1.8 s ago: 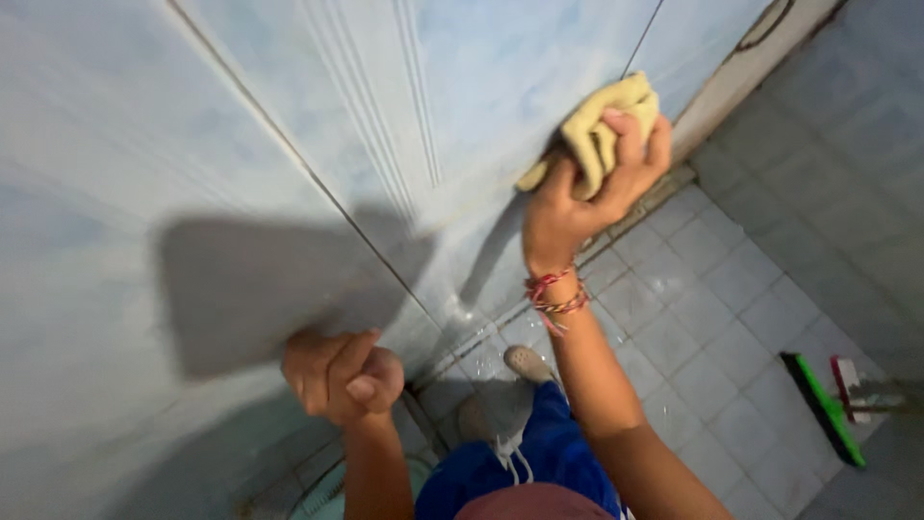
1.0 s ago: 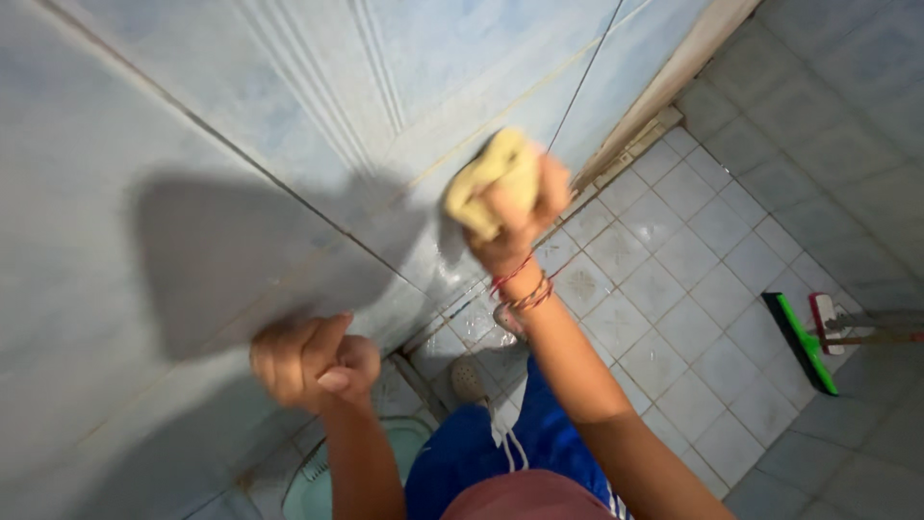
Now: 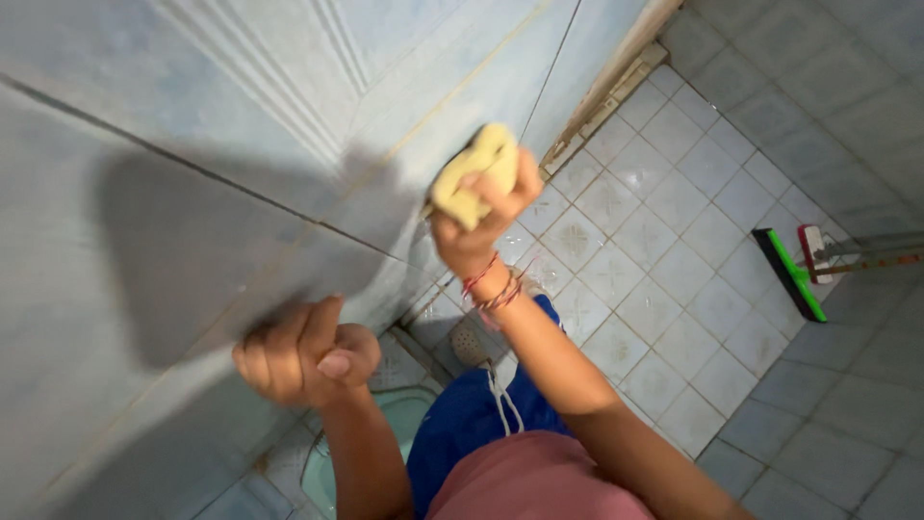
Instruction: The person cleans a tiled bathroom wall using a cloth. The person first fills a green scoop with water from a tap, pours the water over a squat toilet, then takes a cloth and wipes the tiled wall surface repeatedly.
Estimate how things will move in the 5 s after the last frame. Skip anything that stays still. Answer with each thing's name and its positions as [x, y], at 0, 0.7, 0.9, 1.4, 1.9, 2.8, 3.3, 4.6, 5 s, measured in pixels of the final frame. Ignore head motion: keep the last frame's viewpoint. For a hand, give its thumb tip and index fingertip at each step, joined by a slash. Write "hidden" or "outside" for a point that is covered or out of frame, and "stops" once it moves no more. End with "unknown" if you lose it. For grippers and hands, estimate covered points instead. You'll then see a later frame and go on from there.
yellow cloth: [475, 173] [412, 235] [429, 229] [458, 226] [456, 196] [382, 272] [414, 260] [450, 242] [432, 254]
left hand: [320, 357]/[335, 300] [352, 362]/[348, 303] [338, 373]/[336, 313] [343, 379]/[339, 323] [318, 408]/[315, 338] [323, 379]/[331, 335] [331, 387]/[330, 337] [420, 383]/[376, 347] [415, 364]/[378, 337]
right hand: [449, 187]/[473, 181] [391, 246]/[414, 241] [403, 241]/[427, 231] [459, 227]/[477, 212] [443, 207]/[469, 185] [356, 290]/[391, 269] [414, 257]/[430, 249] [448, 244]/[462, 229] [434, 249]/[441, 240]

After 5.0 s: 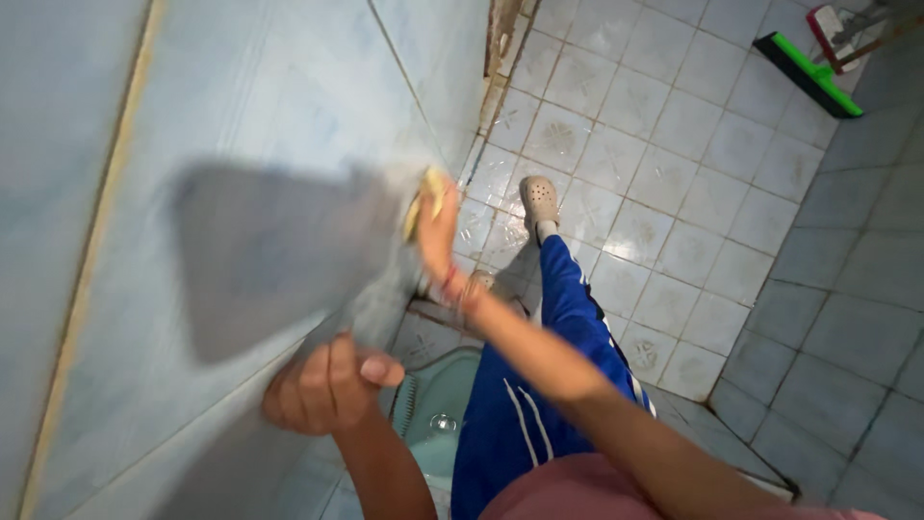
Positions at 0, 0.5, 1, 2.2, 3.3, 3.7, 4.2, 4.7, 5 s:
yellow cloth: [424, 199] [406, 248] [433, 222] [392, 279] [208, 319] outside outside outside outside
left hand: [374, 374]/[341, 336] [364, 420]/[337, 379] [412, 465]/[395, 421] [385, 396]/[381, 381] outside/[147, 465] [98, 377]/[112, 331] outside outside outside
right hand: [425, 194]/[433, 182] [404, 250]/[417, 226] [431, 212]/[440, 199] [393, 272]/[400, 255] [198, 318]/[191, 351] outside outside [95, 17]/outside [111, 47]/outside

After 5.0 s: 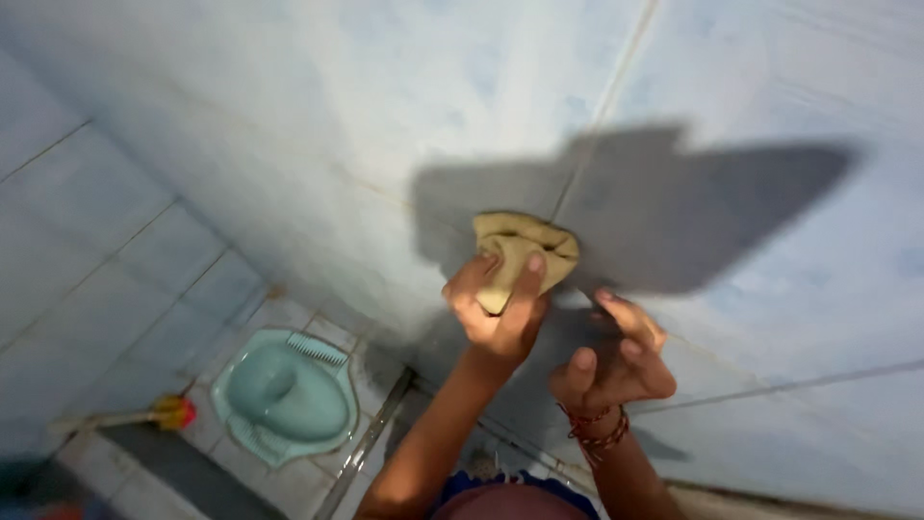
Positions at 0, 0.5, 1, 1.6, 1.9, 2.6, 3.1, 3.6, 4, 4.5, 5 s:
yellow cloth: [523, 254] [393, 190] [408, 240] [418, 221] [358, 110] [408, 173] [438, 155] [300, 126] [385, 234] [402, 234] [361, 171]
left hand: [535, 276]/[531, 257] [416, 209]/[377, 175] [424, 244]/[396, 219] [427, 219]/[391, 188] [383, 129]/[340, 81] [435, 196]/[409, 155] [480, 167]/[437, 121] [301, 91]/[255, 80] [397, 226]/[350, 204] [416, 225]/[383, 206] [382, 172]/[336, 142]
right hand: [588, 349]/[633, 340] [521, 346]/[530, 338] [501, 345]/[509, 341] [496, 339]/[500, 335] [507, 336]/[510, 334] [525, 355]/[528, 350] [500, 344]/[503, 346] [503, 340]/[500, 336] [511, 336]/[507, 330] [535, 345]/[534, 346] [577, 364]/[579, 362]

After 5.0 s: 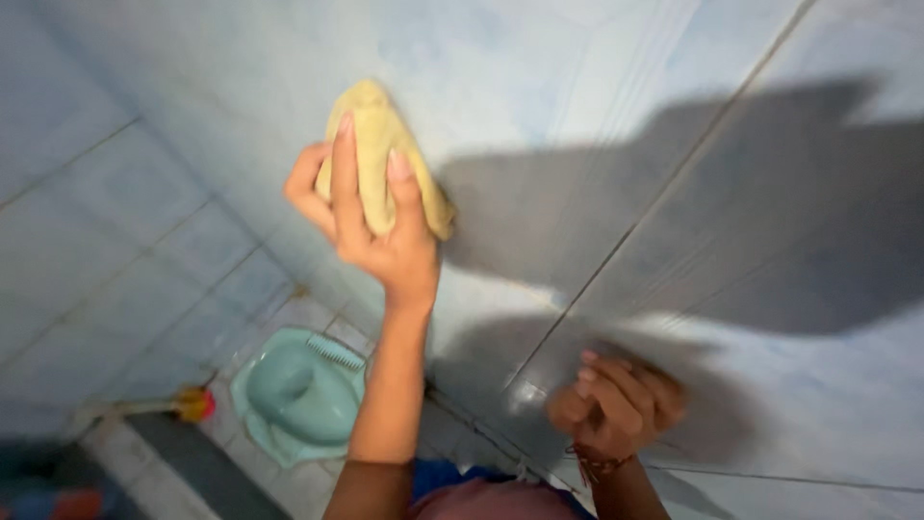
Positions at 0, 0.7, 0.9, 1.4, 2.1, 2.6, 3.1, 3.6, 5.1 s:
yellow cloth: [378, 159] [537, 229] [572, 252] [635, 247] [615, 275] [551, 325] [643, 270] [832, 358] [584, 358]
left hand: [400, 162]/[355, 128] [453, 313]/[495, 217] [450, 313]/[497, 242] [426, 299]/[423, 274] [459, 331]/[468, 301] [448, 334]/[471, 307] [467, 327]/[487, 324] [468, 327]/[489, 316] [547, 330]/[553, 304]
right hand: [592, 379]/[594, 377] [501, 272]/[559, 243] [545, 267]/[597, 260] [594, 243]/[598, 256] [594, 263]/[578, 270] [546, 325]/[518, 322] [614, 273]/[602, 256] [793, 340]/[804, 336] [612, 365]/[618, 332]

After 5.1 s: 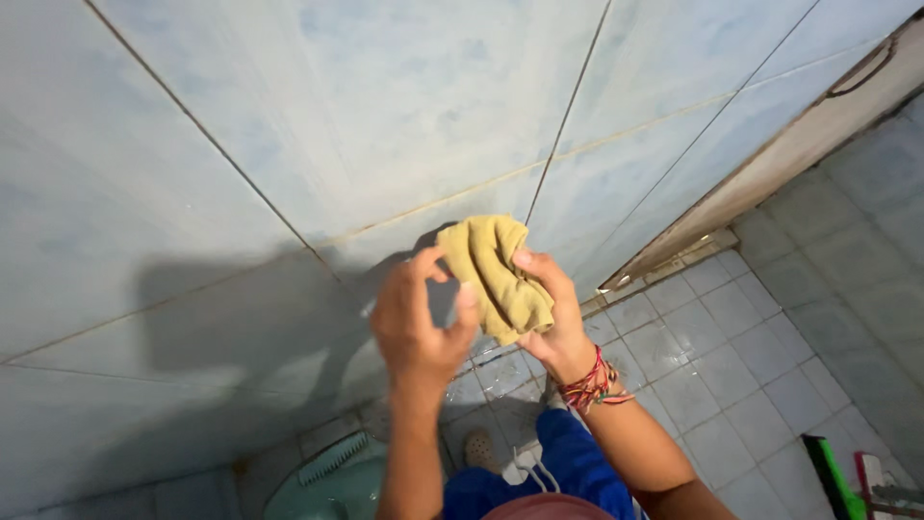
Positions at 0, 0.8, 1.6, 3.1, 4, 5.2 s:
yellow cloth: [495, 276] [491, 292] [498, 105] [314, 70] [517, 35] [481, 197]
left hand: [453, 283]/[435, 259] [437, 284]/[376, 245] [293, 314]/[269, 271] [288, 336]/[270, 300] [283, 363]/[289, 331] [275, 346]/[273, 316]
right hand: [517, 260]/[491, 236] [507, 272]/[475, 248] [455, 145]/[489, 81] [357, 88]/[264, 27] [444, 126]/[451, 120] [468, 194]/[474, 201]

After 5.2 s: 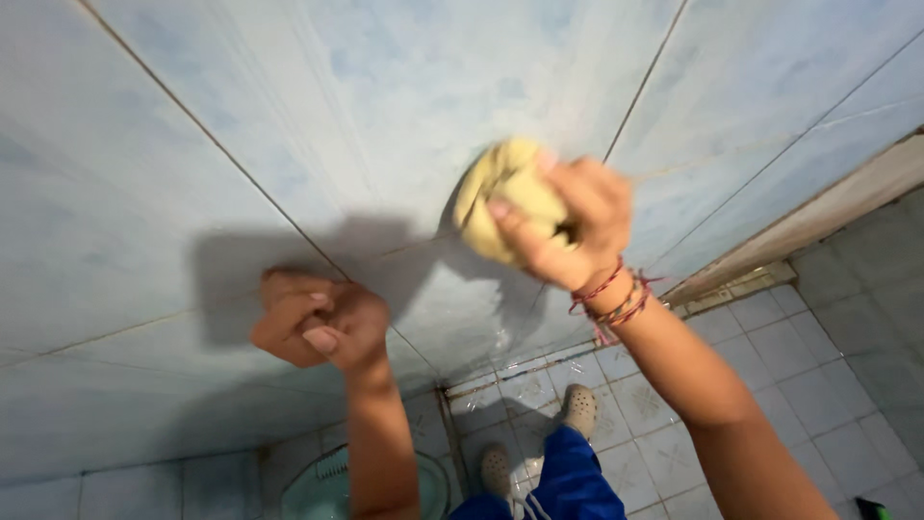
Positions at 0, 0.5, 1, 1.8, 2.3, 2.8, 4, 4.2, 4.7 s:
yellow cloth: [511, 199] [582, 108] [458, 250] [433, 267] [481, 229] [445, 314] [491, 305] [514, 291] [542, 240]
left hand: [309, 333]/[311, 306] [333, 334]/[331, 307] [325, 331]/[316, 309] [350, 308]/[336, 295] [345, 298]/[335, 293] [351, 293]/[340, 296] [348, 290]/[331, 300] [349, 298]/[327, 287] [364, 302]/[348, 299]
right hand: [500, 195]/[503, 203] [550, 122]/[547, 128] [446, 248]/[445, 270] [421, 268]/[421, 280] [464, 242]/[469, 258] [430, 324]/[450, 335] [483, 319]/[494, 328] [499, 313]/[511, 311] [516, 248]/[534, 262]

